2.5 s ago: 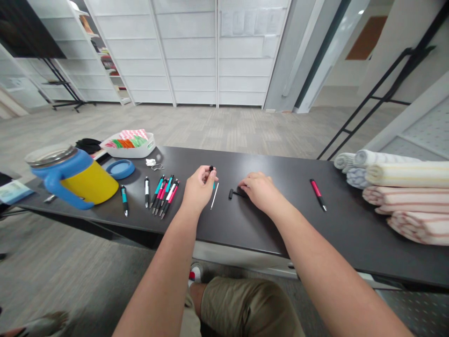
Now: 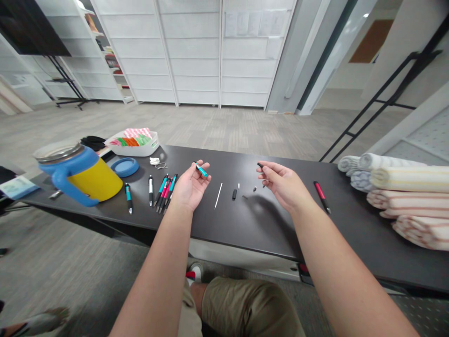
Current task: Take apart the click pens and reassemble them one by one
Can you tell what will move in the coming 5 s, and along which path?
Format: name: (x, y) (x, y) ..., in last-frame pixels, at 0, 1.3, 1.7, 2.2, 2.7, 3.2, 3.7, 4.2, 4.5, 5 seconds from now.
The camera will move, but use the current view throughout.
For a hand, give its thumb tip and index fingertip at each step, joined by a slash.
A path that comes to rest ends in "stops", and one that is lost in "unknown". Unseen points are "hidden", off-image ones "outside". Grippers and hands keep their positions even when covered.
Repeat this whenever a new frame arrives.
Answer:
teal click pen barrel: (202, 171) (215, 187) (214, 187) (214, 186) (214, 183) (213, 181) (225, 186) (224, 183) (222, 182) (223, 179)
white ink refill: (218, 196) (222, 188) (220, 182) (220, 184) (222, 186) (219, 191) (236, 178) (235, 181) (235, 183) (234, 186)
thin black pen tube: (260, 166) (256, 170) hidden hidden hidden hidden (248, 183) (246, 185) (248, 188) (245, 191)
left hand: (195, 164)/(201, 163) (214, 193)/(212, 196) (215, 190)/(213, 197) (216, 190)/(213, 194) (220, 175)/(218, 184) (212, 165)/(213, 171) (235, 171)/(233, 179) (238, 173)/(230, 179) (218, 170)/(221, 174) (221, 168)/(227, 166)
right hand: (262, 168)/(259, 165) (258, 174)/(255, 171) (259, 174)/(259, 175) (239, 185)/(240, 182) (239, 186)/(239, 184) (241, 185)/(240, 185) (238, 181)/(236, 180) (237, 185)/(238, 183) (237, 187)/(237, 185) (236, 188)/(235, 187)

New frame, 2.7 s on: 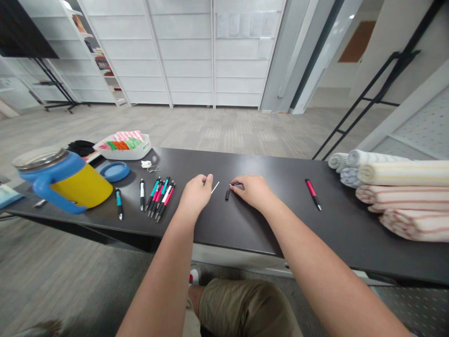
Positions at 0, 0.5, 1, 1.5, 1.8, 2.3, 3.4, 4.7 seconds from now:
teal click pen barrel: (206, 185) (205, 183) (217, 187) (215, 185) (213, 184) (215, 180) (225, 178) (211, 175)
white ink refill: (215, 188) (211, 193) (227, 180) (226, 183) (226, 184) (225, 187) hidden (230, 176)
left hand: (212, 177)/(210, 186) (204, 167)/(205, 173) (225, 173)/(224, 180) (228, 174)/(221, 181) (209, 172)/(213, 176) (212, 170)/(218, 168) (223, 184)/(229, 184) (216, 174)/(220, 184)

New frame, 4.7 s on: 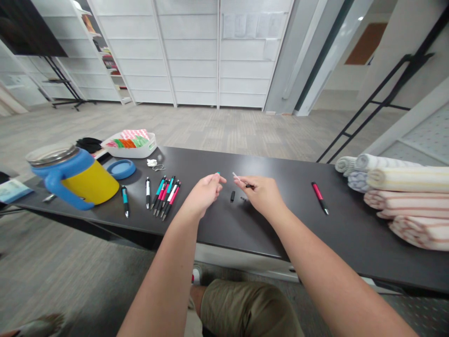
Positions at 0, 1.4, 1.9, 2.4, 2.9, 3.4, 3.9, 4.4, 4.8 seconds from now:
teal click pen barrel: (217, 175) (234, 182) (231, 180) (234, 183) (226, 177) (223, 178) (226, 180) (229, 183) (234, 186)
white ink refill: (236, 177) (251, 174) (242, 177) (243, 178) (233, 169) (233, 173) (236, 180) stops
thin black pen tube: (250, 186) (260, 180) (260, 178) (259, 181) (256, 189) (253, 191) (259, 185) (253, 188) (250, 190)
small pen spring: (243, 198) (243, 198) (243, 198) (243, 198) (243, 198) (242, 194) (245, 179) (241, 184) hidden
left hand: (223, 174)/(226, 184) (236, 186)/(241, 186) (234, 184)/(239, 184) (236, 186)/(241, 185) (228, 180)/(231, 179) (226, 181)/(229, 181) (226, 183)/(229, 181) (229, 187)/(233, 184) (233, 189)/(237, 186)
right hand: (238, 183)/(233, 181) (242, 178)/(242, 181) (241, 180)/(243, 174) (241, 180)/(241, 181) (241, 196)/(244, 189) (245, 193)/(244, 195) (248, 181)/(248, 182) (245, 185)/(245, 186) (242, 188)/(243, 188)

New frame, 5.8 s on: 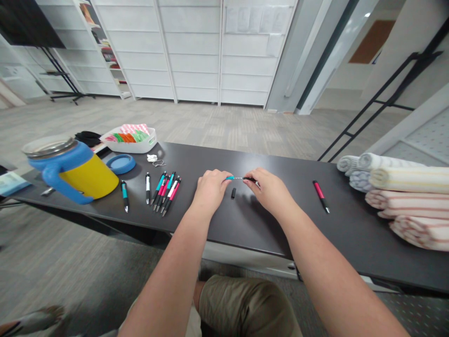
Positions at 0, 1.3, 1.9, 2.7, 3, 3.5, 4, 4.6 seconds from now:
teal click pen barrel: (229, 178) (236, 183) (234, 181) (234, 182) (234, 182) (220, 170) (223, 173) (229, 176)
black rubber pen grip: (234, 193) (234, 193) (234, 193) (234, 193) (234, 193) (234, 193) (244, 174) (250, 173)
thin black pen tube: (249, 179) hidden (241, 181) (246, 183) (247, 184) (225, 163) (233, 167) (239, 175)
left hand: (229, 181)/(232, 178) (236, 184)/(240, 185) (234, 184)/(237, 182) (234, 185)/(236, 182) (234, 185)/(237, 183) (222, 173)/(223, 173) (225, 176)/(227, 174) (229, 179)/(233, 177)
right hand: (246, 182)/(245, 181) (241, 186)/(240, 188) (245, 183)/(245, 189) (242, 185)/(243, 186) (242, 184)/(243, 188) (237, 191)/(240, 181) (244, 184)/(242, 170) (251, 177)/(247, 172)

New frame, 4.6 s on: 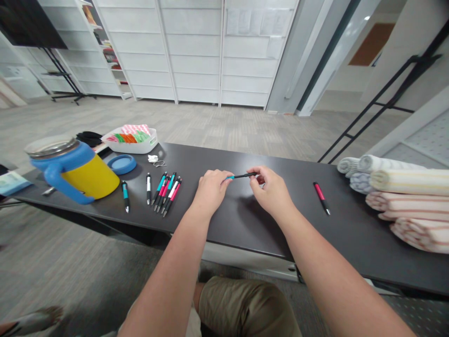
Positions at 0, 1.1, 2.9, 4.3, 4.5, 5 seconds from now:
black rubber pen grip: (251, 174) (244, 176) (218, 159) (242, 180) stops
metal pen tip cone: (255, 189) (255, 189) (255, 189) (250, 180) hidden hidden
left hand: (230, 180)/(234, 178) (233, 181)/(238, 180) (224, 169)/(225, 172) (233, 183)/(237, 181) stops
right hand: (252, 178)/(248, 174) (253, 173)/(258, 167) unknown

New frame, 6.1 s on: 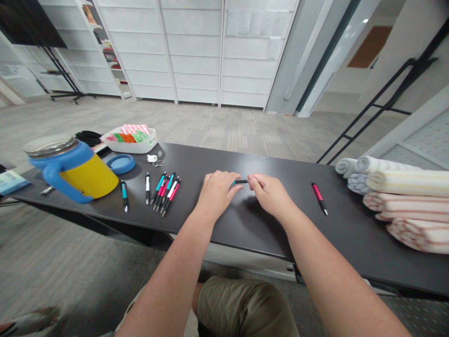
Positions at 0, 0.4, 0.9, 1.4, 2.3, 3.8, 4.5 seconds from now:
teal click pen barrel: (236, 182) hidden hidden hidden hidden (218, 166) (221, 167)
black rubber pen grip: (243, 182) hidden hidden hidden hidden (231, 173) (232, 173)
left hand: (242, 188)/(240, 181) (244, 187)/(241, 188) (244, 188)/(241, 190) (243, 188)/(240, 189) (242, 188)/(240, 190) (210, 160)/(211, 159) (214, 161)/(214, 159)
right hand: (249, 178)/(253, 191) (247, 179)/(253, 192) (246, 180)/(250, 194) (247, 180)/(253, 194) (245, 181)/(247, 194) (242, 181)/(244, 178) (239, 183)/(241, 180)

